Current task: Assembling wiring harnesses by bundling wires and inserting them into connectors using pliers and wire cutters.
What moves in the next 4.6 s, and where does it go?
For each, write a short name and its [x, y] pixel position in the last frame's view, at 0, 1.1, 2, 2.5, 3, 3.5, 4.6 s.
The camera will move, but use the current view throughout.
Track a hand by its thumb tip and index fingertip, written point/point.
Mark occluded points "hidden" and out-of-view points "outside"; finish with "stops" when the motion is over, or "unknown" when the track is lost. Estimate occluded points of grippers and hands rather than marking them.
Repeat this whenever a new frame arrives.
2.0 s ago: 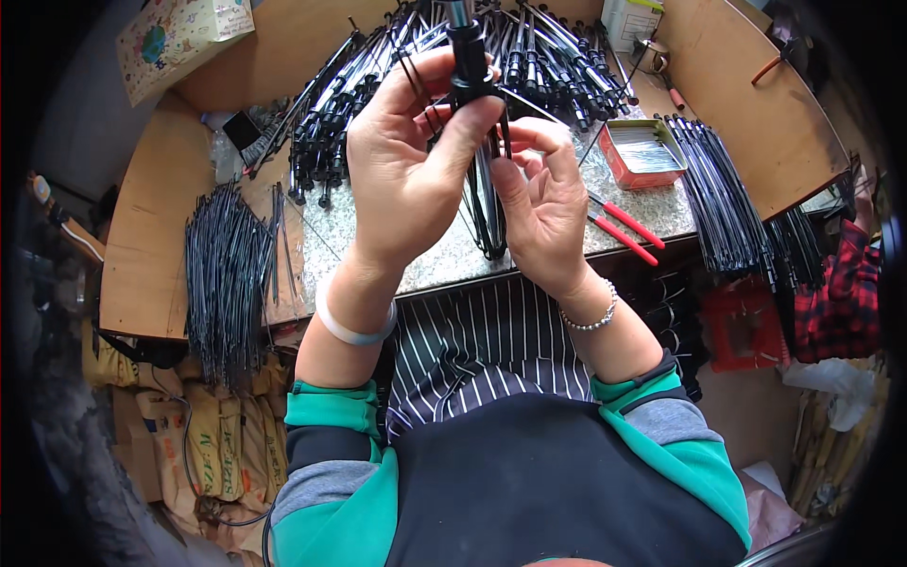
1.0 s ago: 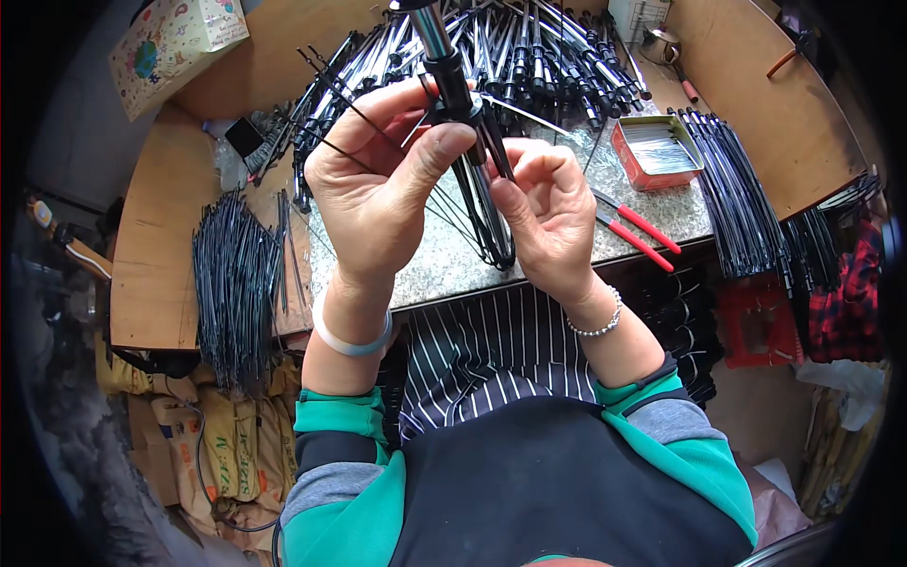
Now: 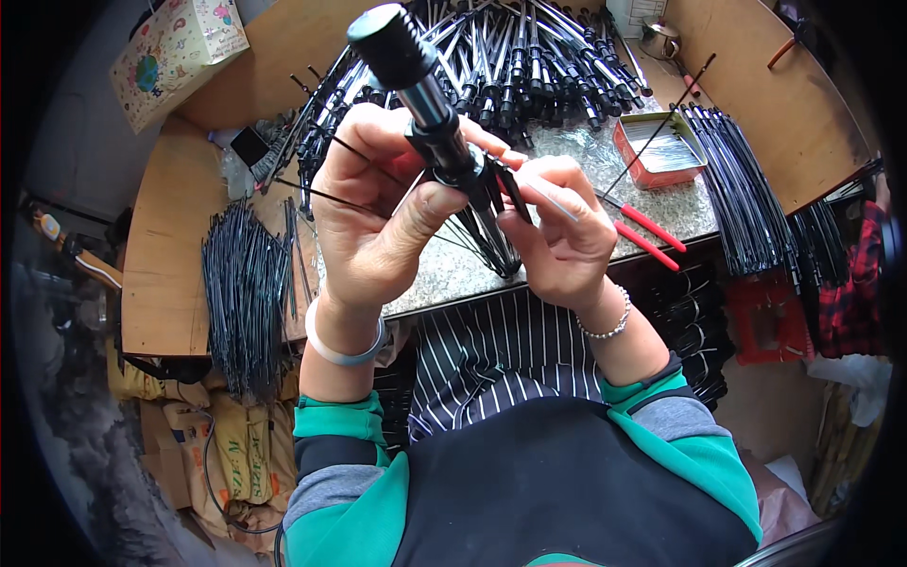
black umbrella shaft with ribs: [461, 163] [468, 162] [450, 161] [458, 153] [453, 147] [482, 169] [481, 158]
left hand: [456, 187]/[440, 136] [483, 187]/[445, 141] [468, 176]/[409, 135] [466, 165]/[416, 126] [483, 150]/[419, 119] [400, 214]/[243, 105] [504, 171]/[480, 94]
right hand: [501, 226]/[506, 182] [513, 208]/[515, 168] [502, 200]/[493, 155] [501, 197]/[496, 152] [490, 200]/[492, 145] [508, 211]/[477, 138] [488, 220]/[493, 197]

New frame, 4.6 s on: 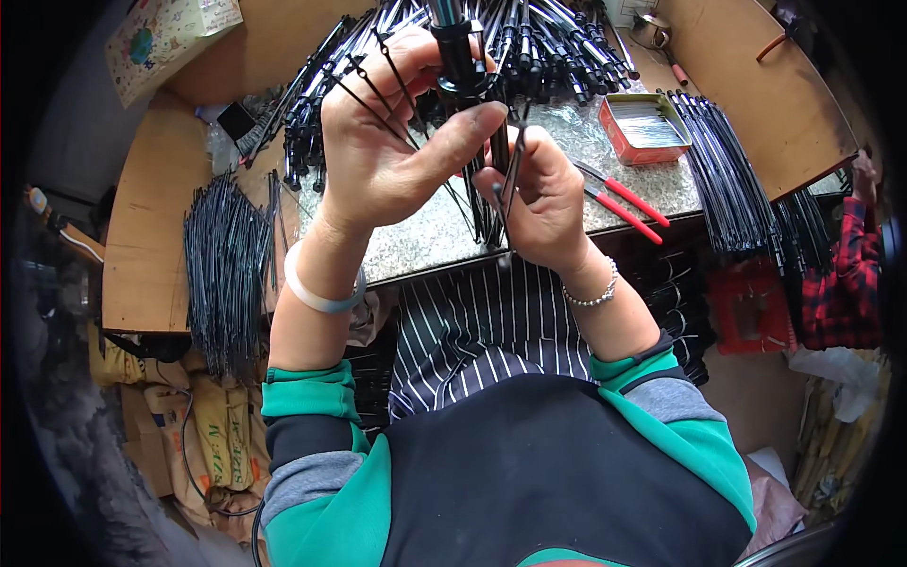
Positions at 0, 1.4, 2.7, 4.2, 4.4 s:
black umbrella shaft with ribs: [471, 111] [434, 114] [472, 293] [424, 244] [425, 258]
red-handled pliers: [607, 193] [607, 193] [607, 193] [539, 266] [531, 317]
left hand: [494, 119]/[474, 48] [484, 106]/[445, 37] [508, 275]/[499, 235] [468, 245]/[470, 211] [473, 251]/[485, 224]
right hand: [475, 175]/[481, 152] [464, 183]/[484, 148] [503, 300]/[513, 305] [571, 310]/[583, 280] [567, 382]/[559, 324]

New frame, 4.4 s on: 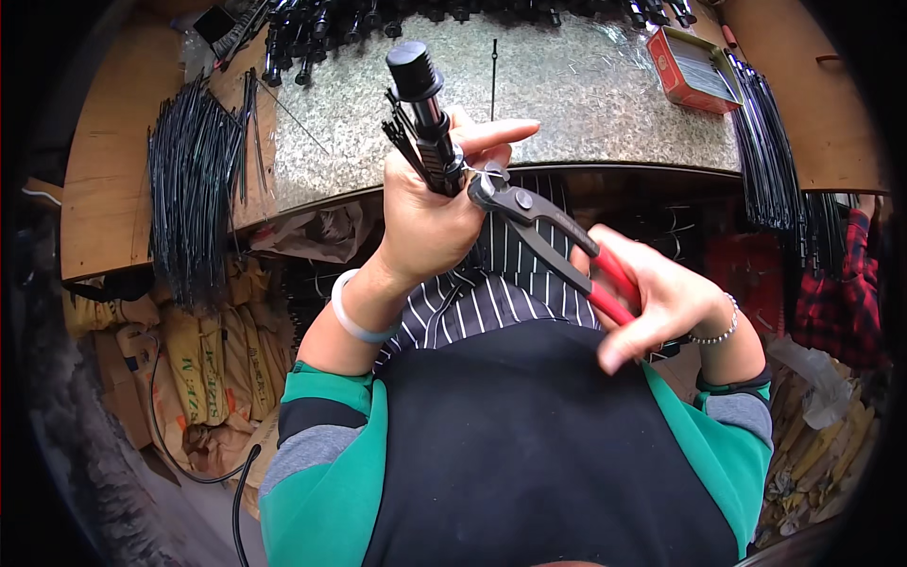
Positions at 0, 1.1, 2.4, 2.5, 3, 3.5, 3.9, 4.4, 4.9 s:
black umbrella shaft with ribs: [441, 159] [437, 161] [460, 125] [541, 280] [752, 125] hidden hidden hidden hidden
red-handled pliers: [570, 251] [561, 235] [640, 104] [634, 108] stops
small bunch of black umbrella ribs: [254, 130] [254, 130] hidden hidden hidden [214, 138] [194, 149] [147, 171] [175, 64]
left hand: [508, 157]/[526, 126] [498, 164]/[523, 139] [534, 188]/[559, 148] [559, 282]/[616, 243] [542, 310]/[578, 276] [295, 96]/[268, 117] [280, 119]/[292, 131] [308, 172]/[273, 155] [343, 29]/outside
right hand: [597, 336]/[595, 264] [593, 299]/[564, 194] [614, 134]/[614, 115] [575, 152]/[527, 167] [759, 130]/[777, 105] [720, 111]/[729, 83] [427, 152]/[412, 142] [364, 118]/[349, 118] [396, 84]/[390, 29]

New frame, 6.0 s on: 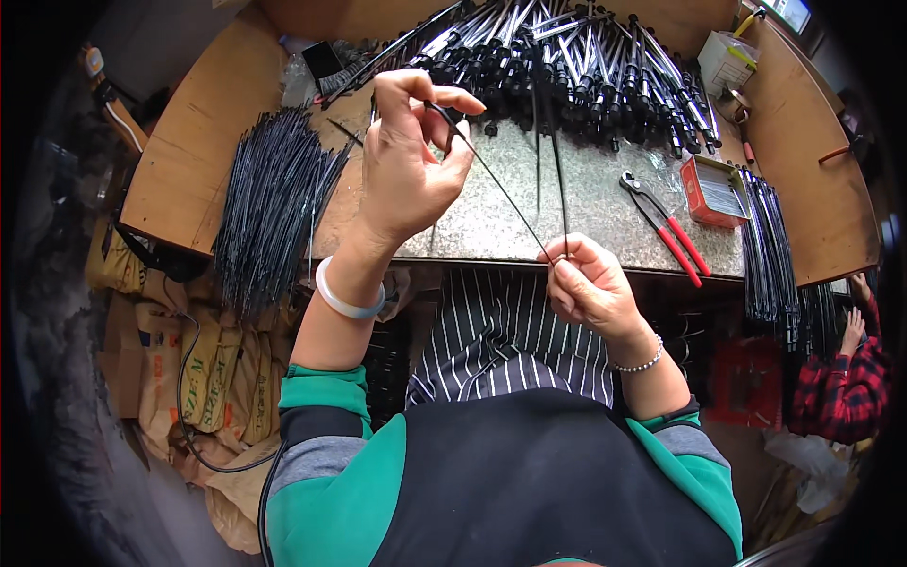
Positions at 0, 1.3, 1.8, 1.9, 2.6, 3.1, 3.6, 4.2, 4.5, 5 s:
large pile of black umbrella ribs: [272, 206] [272, 206] [272, 206] [272, 206] [272, 206] [272, 206] [284, 206] [316, 207] [312, 208] [309, 205]
small bunch of black umbrella ribs: [489, 156] [535, 158] [499, 169] [497, 169] [493, 173] [559, 190] [566, 165] [572, 138] [601, 133] [629, 153]
left hand: [471, 131]/[430, 81] [492, 121]/[472, 76] [472, 111]/[458, 71] [460, 108]/[445, 74] [458, 112]/[439, 87] [430, 141]/[331, 46] [259, 180]/[241, 196] [301, 180]/[264, 179] [307, 135]/[287, 139] [296, 147]/[284, 138]
right hand: [560, 262]/[539, 256] [614, 235]/[584, 244] [569, 236]/[567, 236] [584, 224]/[582, 229] [581, 233]/[580, 239] [583, 249]/[556, 249] unknown

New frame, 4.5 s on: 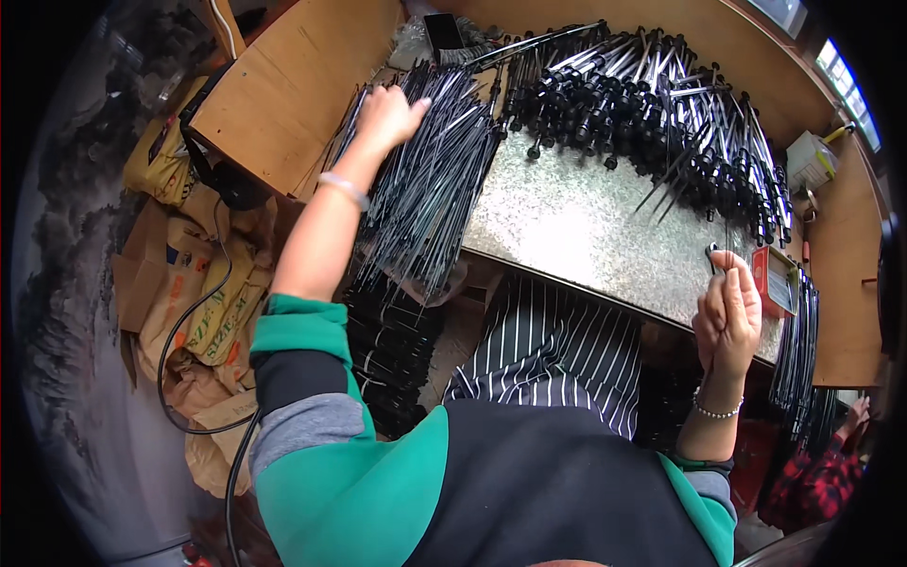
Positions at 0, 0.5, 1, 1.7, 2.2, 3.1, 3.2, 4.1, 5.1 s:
small bunch of black umbrella ribs: [723, 213] [738, 237] [753, 246] [774, 259] [749, 276] [702, 234] [703, 231] [707, 262] [777, 307]
handful of black umbrella ribs: hidden [392, 86] [385, 67] [617, 191] [559, 161] [558, 155] [582, 157] [681, 178] [621, 253]
left hand: [424, 102]/[397, 98] [407, 109]/[394, 96] [387, 82]/[374, 81] [624, 200]/[629, 203] [570, 156]/[578, 153] [576, 147]/[601, 140] [593, 143]/[625, 135] [691, 153]/[691, 115] [571, 303]/[577, 320]

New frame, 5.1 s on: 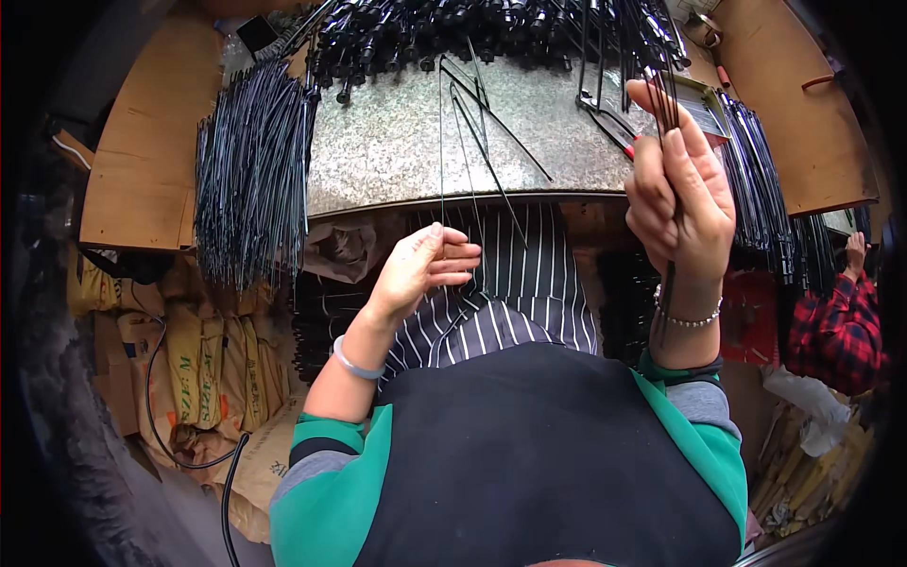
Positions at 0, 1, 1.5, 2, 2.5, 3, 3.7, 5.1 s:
small bunch of black umbrella ribs: [663, 113] [618, 89] [630, 99] [533, 156] [533, 153] [533, 149] [542, 154] [541, 156]
left hand: [436, 224]/[462, 238] [530, 279]/[539, 303] [467, 30]/[484, 35] [546, 99]/[554, 98] [542, 143]/[554, 119] [542, 167]/[526, 130] [539, 164]/[593, 162] [545, 165]/[588, 167]
right hand: [678, 134]/[633, 86] [615, 135]/[587, 114] [666, 165]/[611, 128] [561, 235]/[559, 226] [546, 142]/[547, 130] [523, 156]/[516, 137] [683, 99]/[682, 93] [600, 170]/[593, 147]

